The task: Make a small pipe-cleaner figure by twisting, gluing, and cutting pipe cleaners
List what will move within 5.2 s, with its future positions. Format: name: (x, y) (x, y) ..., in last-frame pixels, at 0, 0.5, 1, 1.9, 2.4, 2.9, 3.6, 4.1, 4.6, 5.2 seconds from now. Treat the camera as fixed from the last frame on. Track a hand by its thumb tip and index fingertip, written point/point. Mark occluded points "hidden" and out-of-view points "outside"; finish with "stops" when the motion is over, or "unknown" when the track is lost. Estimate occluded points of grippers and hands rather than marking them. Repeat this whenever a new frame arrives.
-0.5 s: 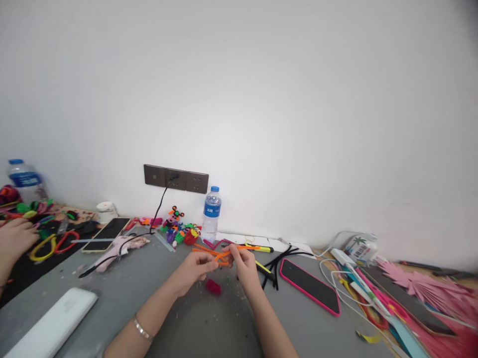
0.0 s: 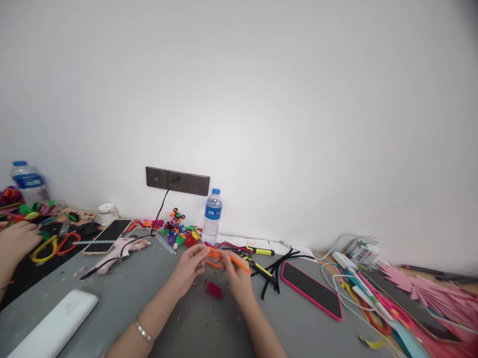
orange coiled pipe cleaner: (223, 256) (227, 268) (226, 268) (221, 258) (227, 260) (223, 269) (221, 256) (207, 252) (220, 259) (220, 265)
left hand: (209, 247)/(208, 256) (228, 281)/(220, 288) (228, 284)/(218, 288) (210, 248)/(209, 256) (214, 253)/(216, 261) (227, 288)/(220, 292) (213, 253)/(207, 262) (204, 243)/(199, 254) (214, 254)/(211, 266) (220, 271)/(214, 278)
right hand: (224, 253)/(216, 260) (228, 250)/(229, 268) (224, 252)/(228, 270) (218, 256)/(222, 264) (236, 247)/(229, 257) (220, 257)/(221, 275) (225, 253)/(226, 261) (209, 261)/(210, 262) (229, 254)/(226, 258) (225, 258)/(223, 261)

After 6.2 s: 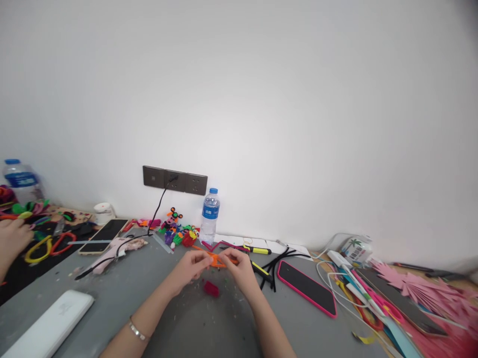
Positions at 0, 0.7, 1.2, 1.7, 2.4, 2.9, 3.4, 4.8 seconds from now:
orange coiled pipe cleaner: (214, 260) (212, 262) (213, 254) (224, 252) (220, 256) (219, 253) (224, 246) (220, 253)
magenta pipe-cleaner coil: (211, 289) (211, 289) (211, 289) (212, 268) (212, 258) (210, 256) (205, 248) (211, 255)
left hand: (213, 256)/(209, 268) (212, 253)/(206, 264) (213, 261)/(212, 267) (215, 275)/(216, 270) (211, 261)/(217, 254) (211, 260)/(214, 255) (210, 252)/(207, 250) (214, 260)/(216, 253)
right hand: (219, 254)/(220, 261) (213, 261)/(213, 269) (218, 254)/(218, 263) (229, 248)/(230, 259) (225, 249)/(227, 261) (225, 249)/(223, 257) (230, 248)/(226, 246) (222, 253)/(223, 259)

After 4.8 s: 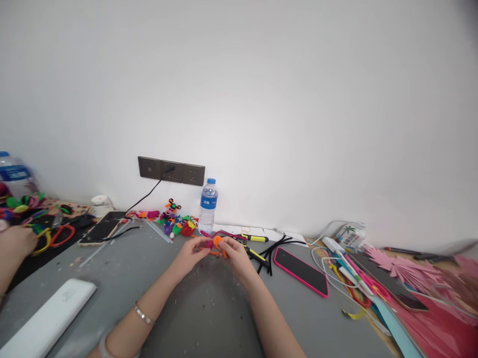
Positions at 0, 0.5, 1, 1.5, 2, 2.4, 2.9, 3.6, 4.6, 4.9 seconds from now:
orange coiled pipe cleaner: (217, 242) (213, 245) (215, 244) (216, 248) (218, 246) (218, 244) (218, 240) (218, 245) (212, 248) (210, 249)
magenta pipe-cleaner coil: (208, 244) (207, 246) (208, 247) (210, 249) (214, 252) (213, 252) (212, 250) (212, 254) stops
right hand: (220, 241)/(221, 247) (215, 245)/(220, 253) (215, 245)/(222, 253) (217, 244)/(222, 252) (222, 243)/(230, 254) (223, 242)/(226, 251) (221, 241)/(221, 243) (215, 246)/(218, 248) (217, 251)/(218, 244) (215, 252)/(214, 248)

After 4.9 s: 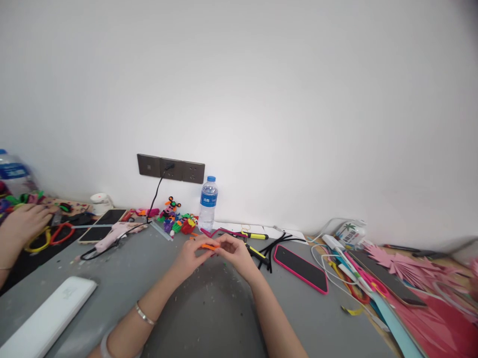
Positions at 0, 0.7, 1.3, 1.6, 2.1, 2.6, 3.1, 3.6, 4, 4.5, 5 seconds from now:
left hand: (212, 250)/(218, 245) (211, 246)/(215, 235) (209, 243)/(218, 230) (211, 245)/(221, 232) (213, 247)/(222, 241) (216, 252)/(220, 241) (213, 245)/(216, 238) (211, 242)/(213, 238) (210, 248)/(212, 247) (214, 256)/(211, 246) (216, 249)/(213, 253)

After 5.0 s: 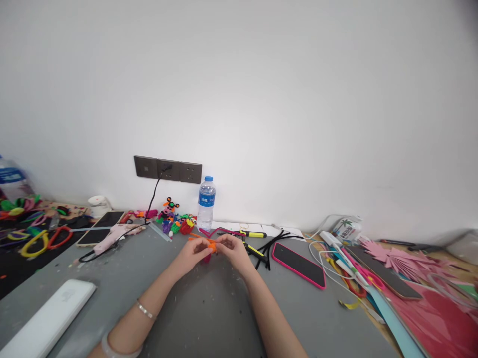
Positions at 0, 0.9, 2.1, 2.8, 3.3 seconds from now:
orange coiled pipe cleaner: (212, 245) (216, 245) (216, 244) (216, 265) (212, 264)
magenta pipe-cleaner coil: (206, 258) (207, 254) (207, 246) (205, 244) (209, 250)
left hand: (214, 248)/(212, 252) (210, 262)/(213, 248) (210, 250)/(213, 240) (207, 247)/(207, 239) (212, 255)/(212, 238)
right hand: (215, 245)/(216, 244) (216, 245)/(215, 243) (218, 242)/(217, 243) (214, 264)/(216, 268) (211, 252)/(212, 252)

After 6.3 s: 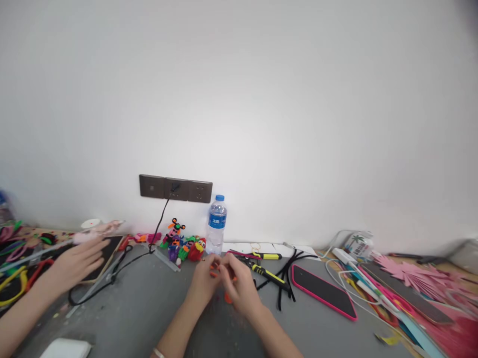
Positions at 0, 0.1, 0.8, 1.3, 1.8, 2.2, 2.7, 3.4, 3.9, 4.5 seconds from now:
orange coiled pipe cleaner: (228, 297) (228, 297) (231, 286) (241, 272) (238, 273) (235, 268) stops
magenta pipe-cleaner coil: (217, 263) (220, 261) (223, 262) (232, 273) (233, 274) (229, 269) stops
right hand: (220, 270)/(218, 278) (230, 273)/(232, 283) (234, 293)/(229, 285) (242, 259)/(243, 267) (239, 264)/(242, 267) (241, 263)/(237, 261) (241, 266)/(237, 263) (243, 264)/(235, 261) (236, 271)/(234, 266) (239, 270)/(237, 268)

